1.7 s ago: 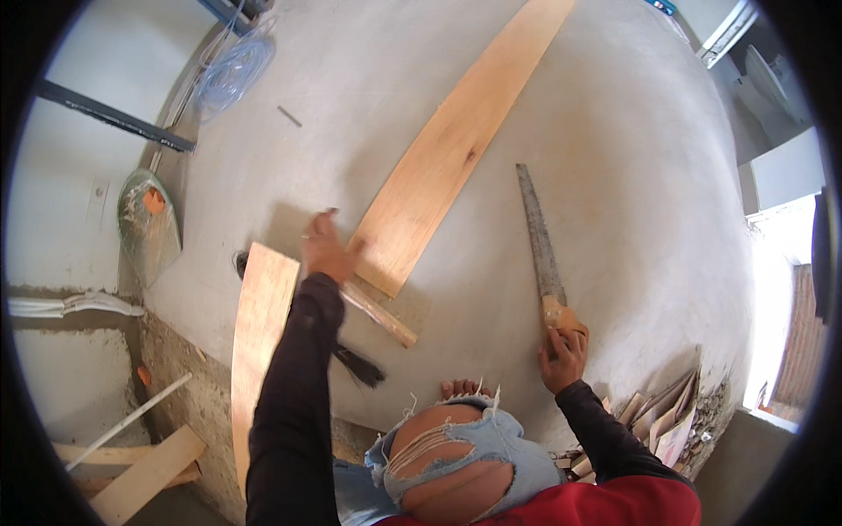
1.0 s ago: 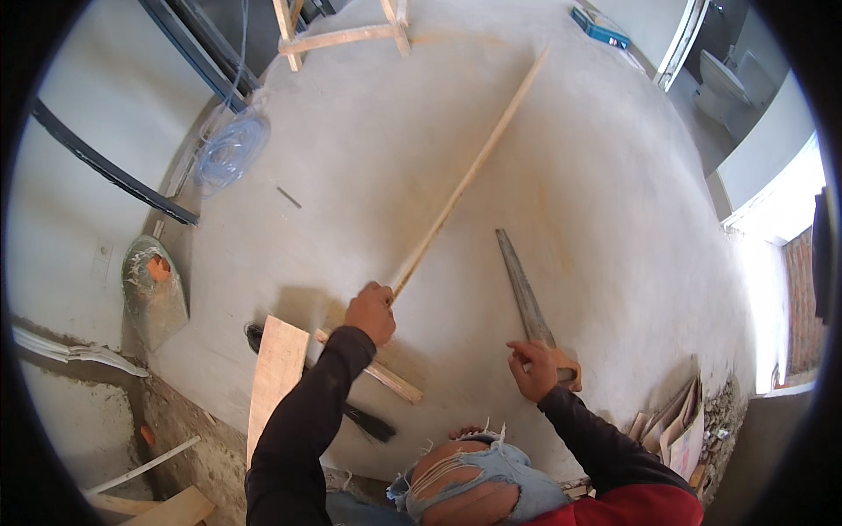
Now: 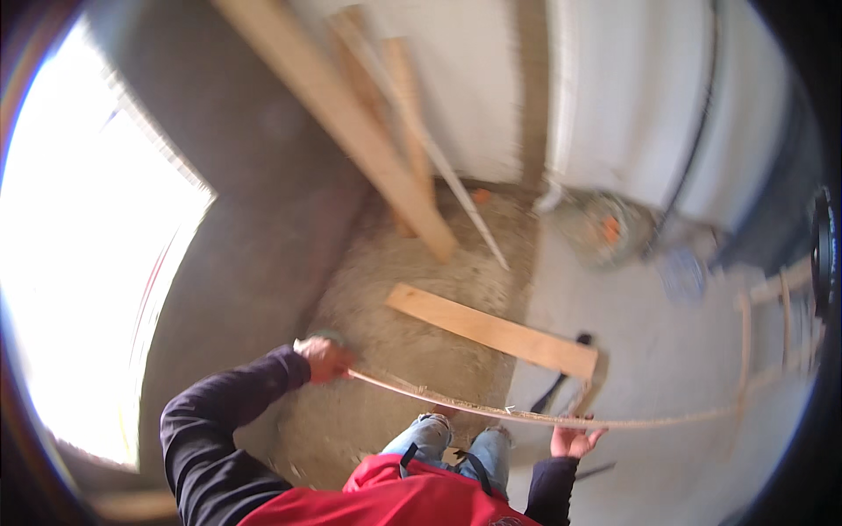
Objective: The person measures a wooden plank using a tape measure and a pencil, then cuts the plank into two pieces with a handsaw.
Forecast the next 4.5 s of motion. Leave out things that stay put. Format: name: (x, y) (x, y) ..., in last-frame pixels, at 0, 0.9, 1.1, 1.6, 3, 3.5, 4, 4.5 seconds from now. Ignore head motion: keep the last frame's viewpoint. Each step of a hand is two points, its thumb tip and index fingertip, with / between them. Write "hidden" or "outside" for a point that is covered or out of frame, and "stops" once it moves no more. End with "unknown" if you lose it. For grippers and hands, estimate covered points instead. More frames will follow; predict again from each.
long light plywood plank: (526, 417) (186, 351) (170, 355) (162, 359) (166, 334) (168, 308) (182, 280) (182, 281)
left hand: (348, 375)/(343, 371) (188, 397)/(179, 373) (172, 397)/(166, 375) (156, 431)/(148, 407) (153, 412)/(145, 392) (148, 389)/(144, 372) (139, 382)/(136, 373) (137, 383)/(135, 374)
right hand: (605, 432)/(591, 416) (224, 286)/(229, 288) (203, 296)/(205, 299) (170, 346)/(171, 350) (165, 326)/(169, 332) (150, 341)/(158, 343) (201, 255)/(204, 249) (198, 252)/(202, 251)

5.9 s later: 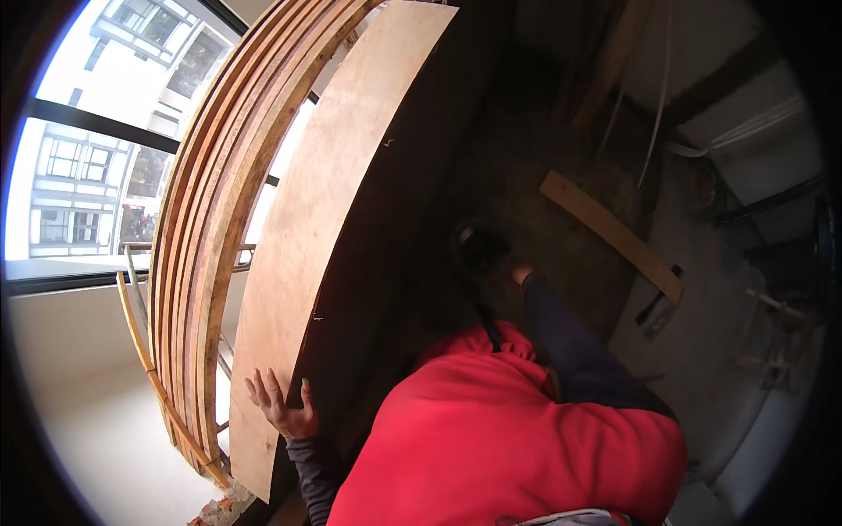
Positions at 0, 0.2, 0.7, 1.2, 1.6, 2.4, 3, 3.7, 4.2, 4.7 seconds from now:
long light plywood plank: (313, 210) (302, 243) stops
left hand: (299, 387)/(270, 369) (338, 377)/(319, 360) (437, 338)/(420, 300) (442, 364)/(434, 352) (441, 371)/(432, 366) (403, 351)/(414, 349) (420, 340)/(414, 330) (510, 302)/(493, 293) (593, 279)/(574, 266) (625, 294)/(602, 270)
right hand: (516, 262)/(512, 264) (515, 225)/(501, 228) (460, 238)/(426, 258) (429, 287)/(392, 316) (423, 304)/(388, 331) (395, 300)/(366, 318) (547, 340)/(547, 344) (604, 340)/(599, 343) (638, 292)/(635, 294) (629, 259)/(622, 260)

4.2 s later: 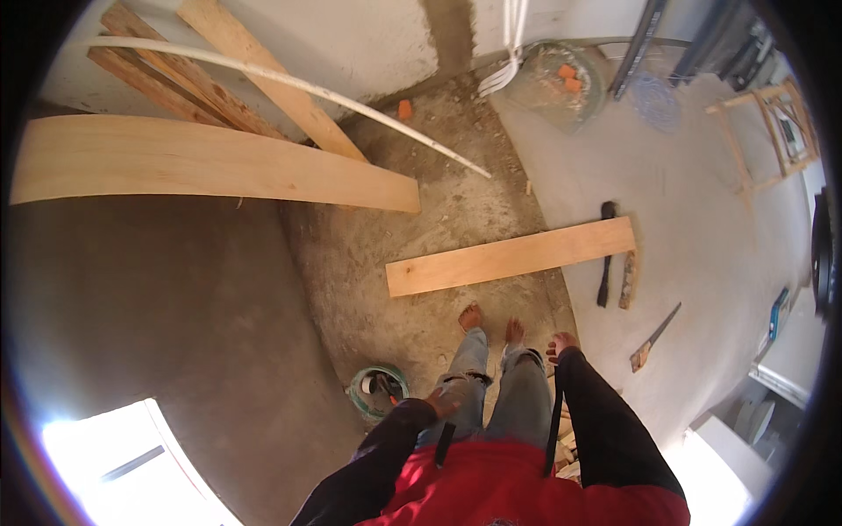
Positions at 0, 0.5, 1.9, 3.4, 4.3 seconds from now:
long light plywood plank: (513, 256) (503, 263) hidden hidden (52, 298)
left hand: (455, 407)/(442, 390) (496, 406)/(462, 389) (288, 400)/(302, 395) (399, 441)/(409, 441) (376, 451)/(383, 447)
right hand: (550, 335)/(551, 334) (541, 263)/(535, 270) unknown

